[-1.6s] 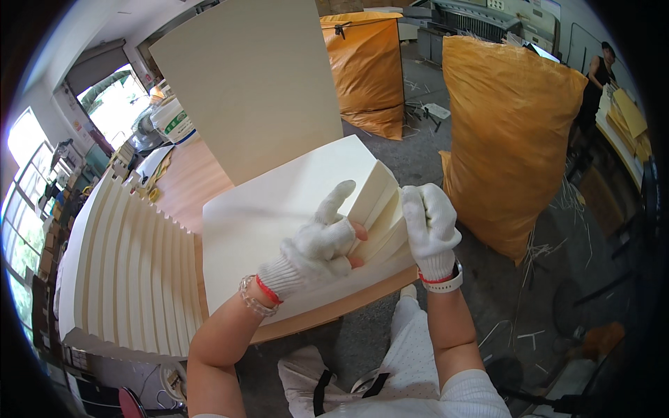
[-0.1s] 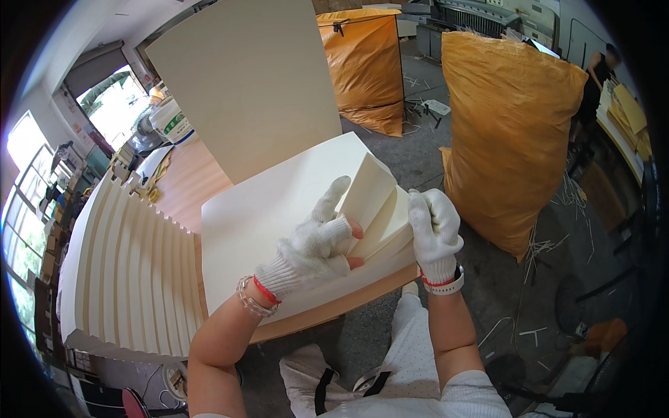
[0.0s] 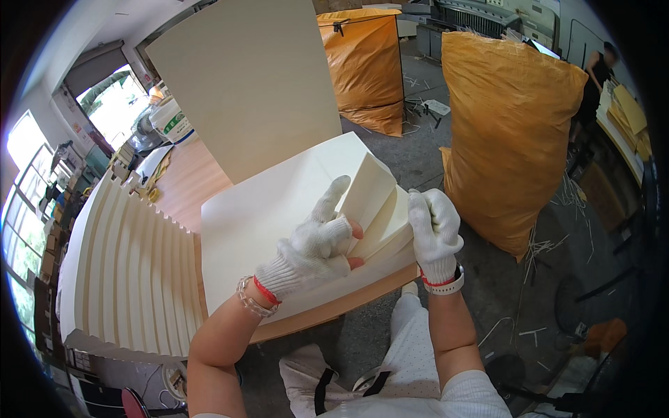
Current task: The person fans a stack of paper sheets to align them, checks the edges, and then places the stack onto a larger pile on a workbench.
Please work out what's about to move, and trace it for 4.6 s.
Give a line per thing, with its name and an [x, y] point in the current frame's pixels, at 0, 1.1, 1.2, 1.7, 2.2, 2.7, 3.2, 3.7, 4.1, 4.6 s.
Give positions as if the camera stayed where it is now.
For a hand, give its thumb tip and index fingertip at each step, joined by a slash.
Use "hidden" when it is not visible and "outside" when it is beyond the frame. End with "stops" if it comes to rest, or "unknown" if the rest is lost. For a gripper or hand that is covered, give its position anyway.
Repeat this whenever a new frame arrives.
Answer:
batch of white paper sheets: [296, 214] [296, 213] [296, 213] [296, 214] [298, 213] [296, 215] [279, 218] [279, 212] [187, 167] [116, 197]
left hand: [354, 265]/[354, 243] [350, 260]/[349, 241] [350, 262]/[350, 243] [344, 251]/[359, 236] [355, 264]/[359, 238] [348, 256]/[357, 240] [352, 250]/[367, 234] [352, 234]/[362, 204] [163, 208]/[132, 174] [81, 218]/[64, 210]
right hand: [412, 197]/[417, 214] [416, 201]/[419, 221] [417, 201]/[418, 222] [412, 202]/[412, 214] [411, 198]/[410, 210] [410, 195]/[408, 206] [415, 209]/[415, 202] [365, 245]/[362, 223] [249, 304]/[239, 283] [243, 315]/[225, 288]

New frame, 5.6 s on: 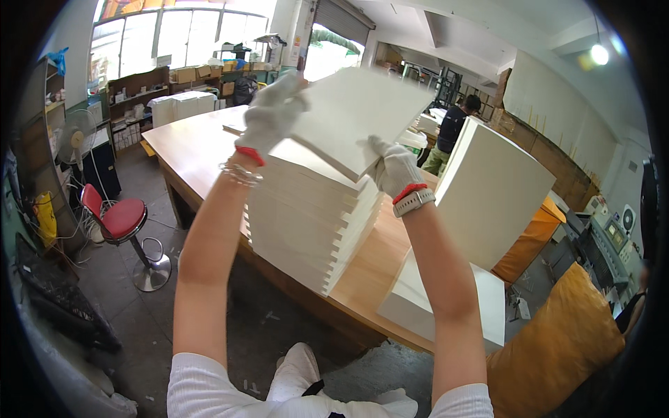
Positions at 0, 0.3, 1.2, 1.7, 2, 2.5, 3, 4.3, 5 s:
batch of white paper sheets: [350, 117] [323, 143] [315, 142] [323, 143] [329, 137] stops
left hand: [300, 98]/[305, 85] [243, 146]/[245, 136] [234, 144]/[240, 137] [282, 159]/[284, 151] [281, 165]/[278, 150] [446, 320]/[453, 314] [461, 321]/[462, 319] [464, 326]/[480, 317] [458, 328]/[477, 318]
right hand: [371, 137]/[367, 136] [349, 161]/[370, 160] [330, 184]/[347, 177] [333, 197]/[344, 172] [376, 259]/[390, 234] [493, 341]/[492, 346] [495, 316]/[501, 325] [504, 317]/[511, 309] [502, 319]/[508, 312]

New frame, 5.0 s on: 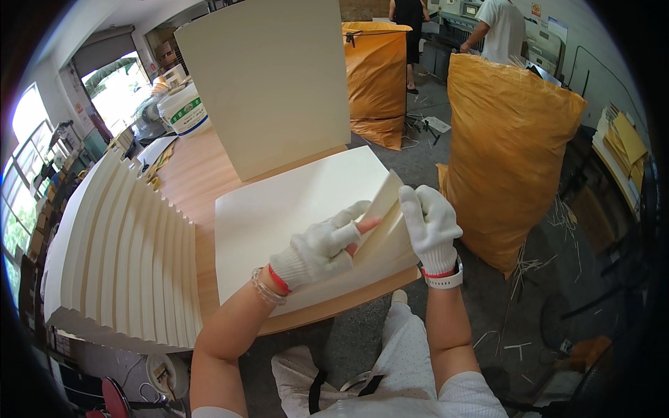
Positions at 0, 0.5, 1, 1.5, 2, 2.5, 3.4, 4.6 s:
left hand: [354, 263]/[369, 231] [359, 261]/[371, 230] [351, 252]/[364, 236] [344, 253]/[369, 235] [349, 253]/[360, 238] [346, 250]/[367, 230] [350, 259]/[365, 240] [350, 259]/[366, 244]
right hand: [407, 202]/[408, 187] [407, 197]/[410, 199] [407, 198]/[410, 197] [407, 197]/[411, 200] [407, 198]/[408, 197] [407, 197]/[412, 203] [409, 197]/[412, 205] [411, 195]/[417, 211]

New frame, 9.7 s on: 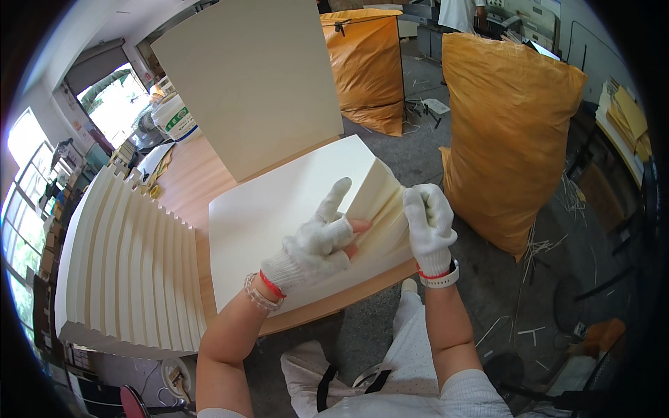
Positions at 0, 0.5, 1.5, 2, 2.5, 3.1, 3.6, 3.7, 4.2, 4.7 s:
batch of white paper sheets: [298, 213] [298, 213] [298, 216] [299, 203] [227, 161] [166, 174] [103, 171] [89, 110] [49, 169] [77, 248]
left hand: [348, 256]/[360, 235] [353, 262]/[360, 236] [351, 256]/[364, 231] [371, 236]/[385, 205] [215, 192]/[159, 144] [128, 223]/[89, 211] [83, 233]/[42, 222] [65, 241]/[18, 244] unknown
right hand: [405, 192]/[409, 204] [407, 190]/[409, 201] [417, 193]/[417, 196] [383, 232]/[380, 215] [361, 222]/[368, 208] [262, 303]/[246, 269] [237, 306]/[229, 264] [198, 299]/[192, 251] [60, 222]/[63, 181] [71, 281]/[87, 235]

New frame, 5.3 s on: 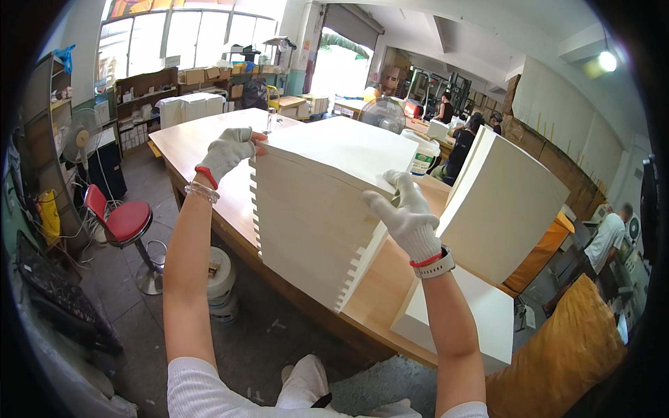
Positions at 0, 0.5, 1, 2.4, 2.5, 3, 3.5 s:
left hand: [255, 148]/[262, 141] [256, 151]/[258, 140] [291, 208]/[290, 189] [428, 319]/[431, 317] [424, 332]/[429, 331] [448, 336]/[456, 326] [473, 341]/[475, 337]
right hand: [365, 196]/[388, 174] [362, 198]/[389, 174] [314, 316]/[323, 280] [365, 360]/[364, 337] [366, 369]/[368, 349] [441, 332]/[446, 320] [501, 358]/[499, 363]

